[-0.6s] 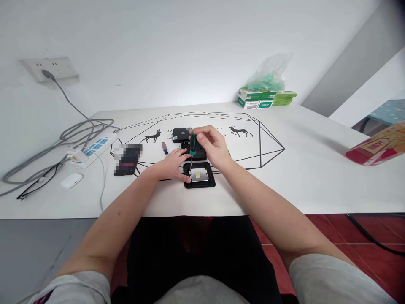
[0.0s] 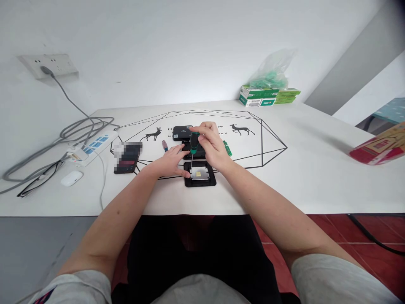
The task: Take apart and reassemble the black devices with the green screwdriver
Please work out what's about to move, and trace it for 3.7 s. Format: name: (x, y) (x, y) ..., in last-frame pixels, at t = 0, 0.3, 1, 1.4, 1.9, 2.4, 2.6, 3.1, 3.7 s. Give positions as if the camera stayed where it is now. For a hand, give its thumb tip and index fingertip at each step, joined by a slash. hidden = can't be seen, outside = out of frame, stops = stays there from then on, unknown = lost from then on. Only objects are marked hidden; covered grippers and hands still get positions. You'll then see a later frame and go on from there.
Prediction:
left hand: (192, 176)/(190, 153) (192, 176)/(189, 153) (192, 176)/(190, 153) (192, 177)/(191, 153) (192, 177)/(193, 156) (187, 168)/(189, 169) stops
right hand: (200, 134)/(188, 131) (199, 134)/(194, 131) (201, 135)/(191, 131) (191, 142)/(199, 131) (199, 136)/(192, 127) (195, 142)/(194, 125) stops

